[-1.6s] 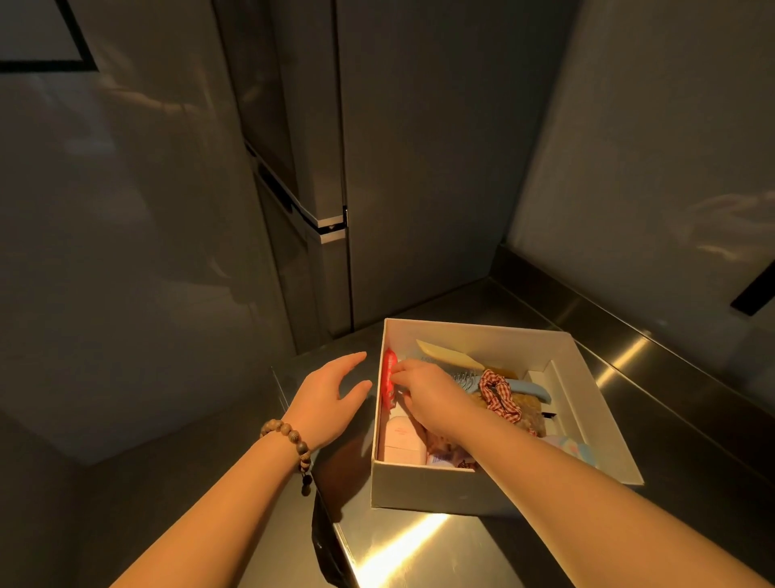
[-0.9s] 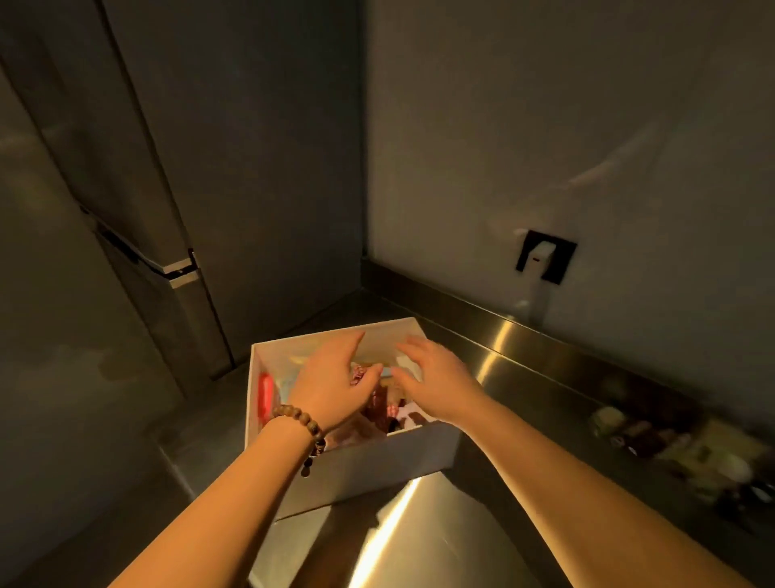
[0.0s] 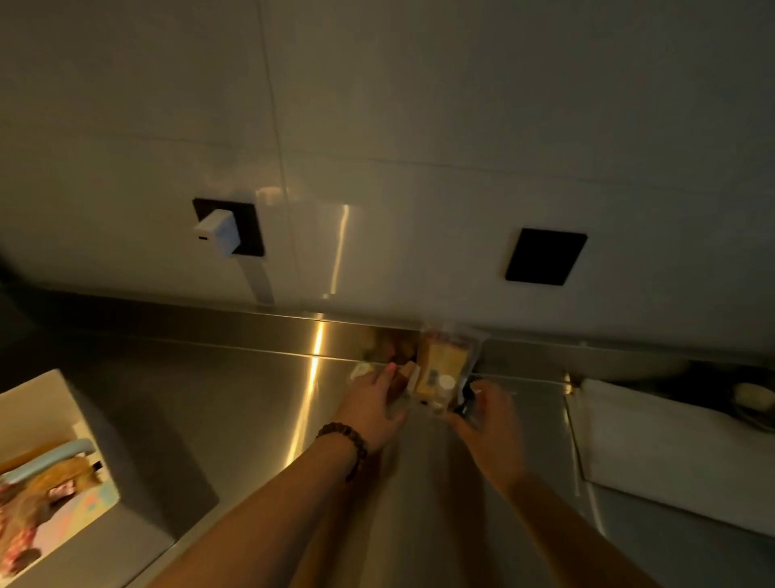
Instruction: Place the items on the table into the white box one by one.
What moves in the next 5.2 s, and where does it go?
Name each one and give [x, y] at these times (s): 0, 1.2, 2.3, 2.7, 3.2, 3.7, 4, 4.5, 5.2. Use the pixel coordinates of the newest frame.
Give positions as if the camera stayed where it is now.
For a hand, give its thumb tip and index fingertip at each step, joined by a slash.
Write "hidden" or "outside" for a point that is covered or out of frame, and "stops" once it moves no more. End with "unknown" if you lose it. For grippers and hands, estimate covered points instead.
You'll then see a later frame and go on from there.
clear bottle with white cap: [444, 390] [431, 413] [245, 371] [16, 395] [17, 416] [21, 417] stops
lip gloss tube with beige cap: [401, 377] [383, 430] [114, 379] outside outside outside outside outside outside
left hand: [411, 403]/[396, 362] [383, 440]/[375, 401] [135, 396]/[125, 365] outside outside outside outside outside outside
right hand: [444, 415]/[461, 396] [418, 417]/[423, 402] [230, 386]/[236, 358] [8, 402]/outside [22, 420]/[13, 402] [29, 404]/[30, 387] [29, 402]/[31, 386] [23, 399]/[13, 380] outside

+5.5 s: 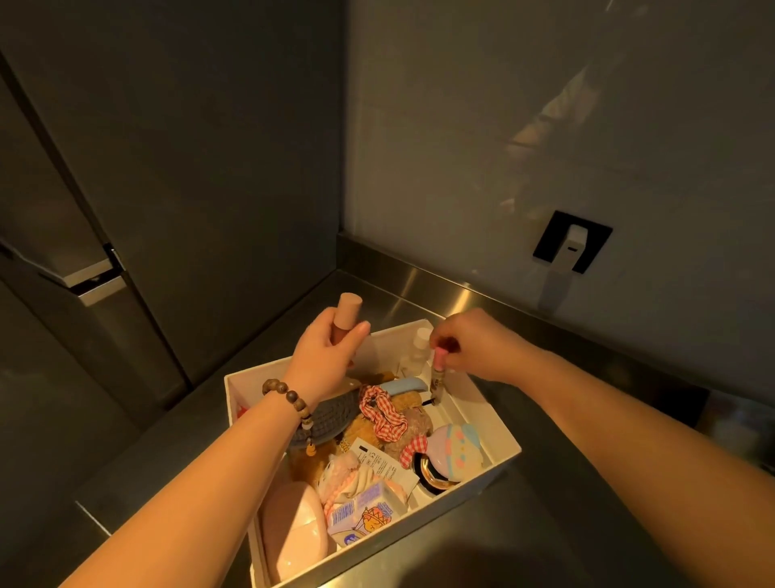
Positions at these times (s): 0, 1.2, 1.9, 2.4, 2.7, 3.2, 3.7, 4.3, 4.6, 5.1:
lip gloss tube with beige cap: [345, 316] [421, 353] [439, 399] [440, 406] [448, 405] stops
clear bag with yellow contents: [739, 422] [739, 422] [739, 422] [739, 422] [739, 422] [739, 422] [739, 422] [725, 447] [759, 455] outside
small tub with green and orange label: [617, 409] [617, 409] [617, 409] [617, 409] [617, 409] [617, 409] [617, 409] [625, 407] [657, 420] [768, 470]
left hand: [365, 321]/[360, 322] [432, 371]/[425, 351] [374, 358]/[372, 333] [369, 362]/[370, 334] [386, 366]/[384, 335] [569, 409]/[550, 360] [701, 485]/[661, 429] [638, 421]/[621, 391] [659, 431]/[655, 401] [771, 487]/[765, 451]
right hand: [434, 357]/[427, 350] [421, 353]/[412, 330] [435, 399]/[437, 392] [439, 408]/[437, 396] [445, 376]/[442, 353] [598, 451]/[598, 420] outside [719, 451]/[736, 429] [746, 456]/[769, 444] outside

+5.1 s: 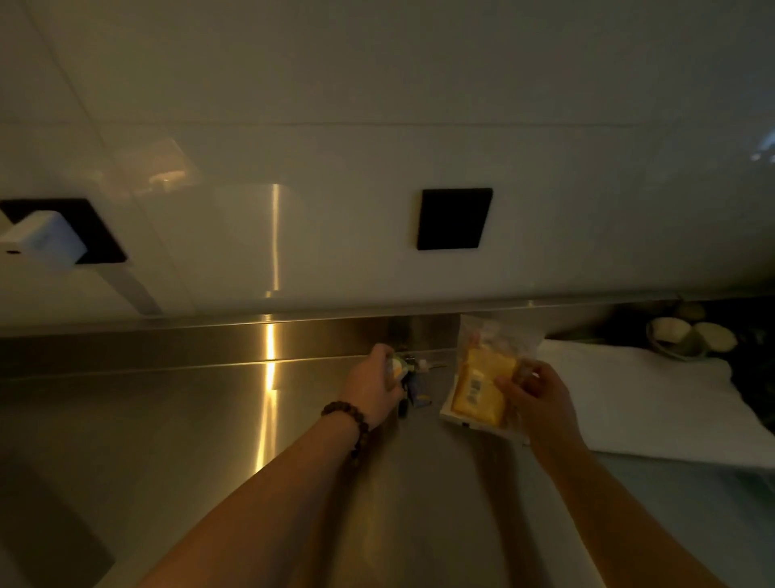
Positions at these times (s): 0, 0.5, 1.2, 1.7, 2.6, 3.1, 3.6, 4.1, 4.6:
clear bag with yellow contents: [484, 382] [506, 389] [415, 365] outside outside outside stops
bunch of keys: [413, 379] [422, 376] [320, 353] outside outside outside outside outside outside
small tub with green and orange label: [395, 367] [411, 368] [301, 350] outside hidden hidden hidden outside outside
left hand: [400, 382]/[393, 348] [424, 379]/[411, 349] [323, 364]/[308, 344] outside unknown
right hand: [496, 378]/[509, 365] [514, 387]/[528, 375] [426, 361]/[431, 343] outside outside unknown

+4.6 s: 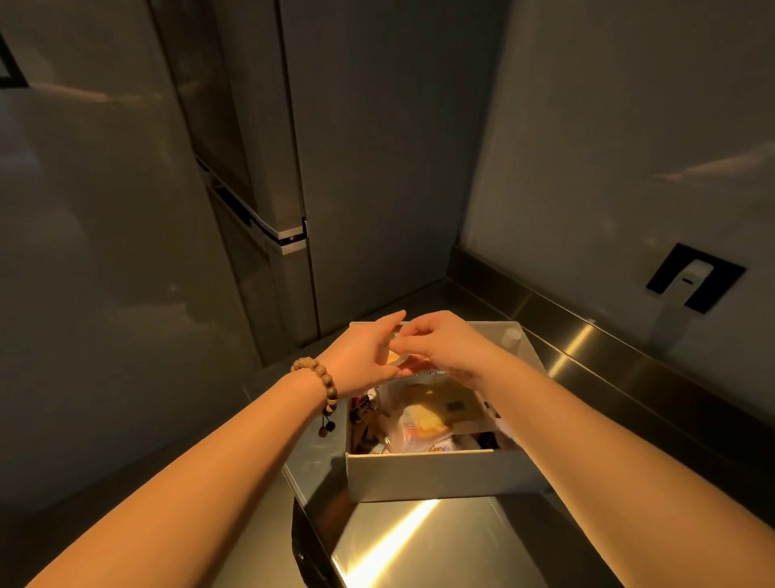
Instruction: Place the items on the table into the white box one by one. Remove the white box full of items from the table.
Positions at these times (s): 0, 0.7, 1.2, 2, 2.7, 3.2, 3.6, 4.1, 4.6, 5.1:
white storage box: [444, 410] [444, 410] [444, 410] [471, 415] [494, 435] [463, 442] [346, 468] [105, 524] outside [3, 448]
small tub with green and orange label: [395, 352] [395, 375] [41, 462] stops
left hand: [408, 364]/[406, 303] [379, 373]/[362, 328] [391, 373]/[370, 326] [424, 381]/[398, 327] [441, 399]/[419, 337] [397, 422]/[370, 351] [269, 481]/[221, 406] outside outside outside
right hand: [389, 341]/[388, 341] [402, 358]/[409, 366] [504, 334]/[503, 315] [535, 402]/[555, 359] [574, 433]/[620, 393] [540, 438]/[582, 388] [407, 442]/[428, 371] [138, 485]/[181, 390] outside/[13, 389] [27, 418]/[46, 368]

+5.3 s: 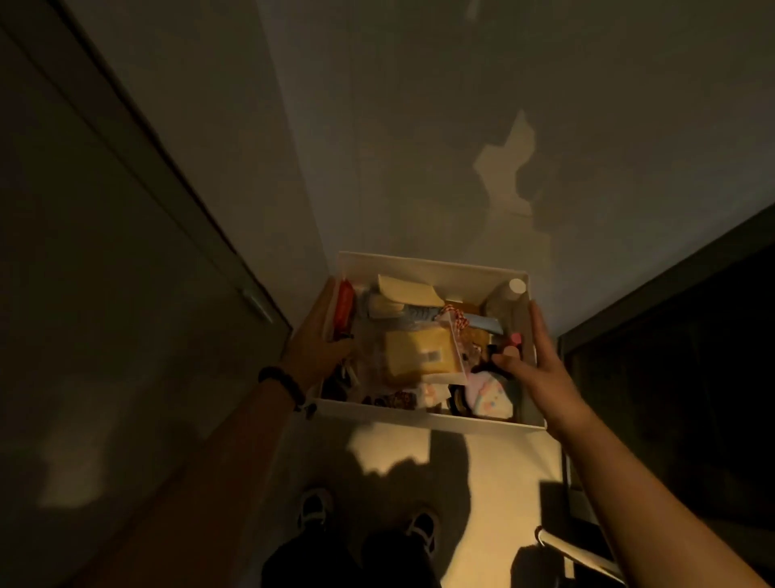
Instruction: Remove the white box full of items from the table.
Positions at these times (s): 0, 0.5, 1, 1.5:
white storage box: [430, 342] [395, 348] [384, 341] [382, 342]
left hand: [364, 341]/[334, 280] [358, 347]/[347, 311] [361, 337]/[345, 312] [363, 369]/[344, 344]
right hand: [493, 355]/[526, 300] [429, 352]/[448, 323] [410, 345]/[421, 321] [396, 373]/[413, 340]

